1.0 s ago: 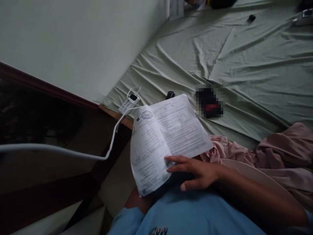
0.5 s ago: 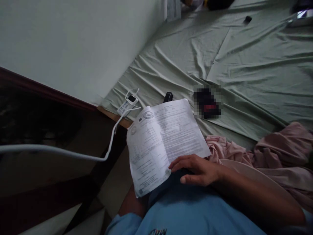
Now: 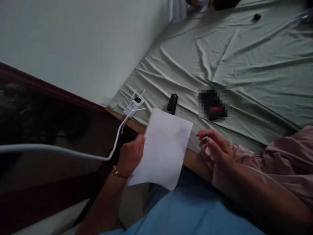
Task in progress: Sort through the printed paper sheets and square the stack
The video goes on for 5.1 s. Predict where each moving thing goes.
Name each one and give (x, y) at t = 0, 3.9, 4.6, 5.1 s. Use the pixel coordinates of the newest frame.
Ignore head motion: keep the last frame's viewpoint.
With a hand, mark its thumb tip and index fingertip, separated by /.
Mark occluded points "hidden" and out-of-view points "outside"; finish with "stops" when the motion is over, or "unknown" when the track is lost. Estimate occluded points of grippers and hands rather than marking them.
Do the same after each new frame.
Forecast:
stack of printed white paper sheets: hidden hidden (186, 144) (187, 132)
right hand: (207, 139)/(199, 136) (186, 113)/(180, 105) (202, 129)/(202, 134) (208, 127)/(208, 128)

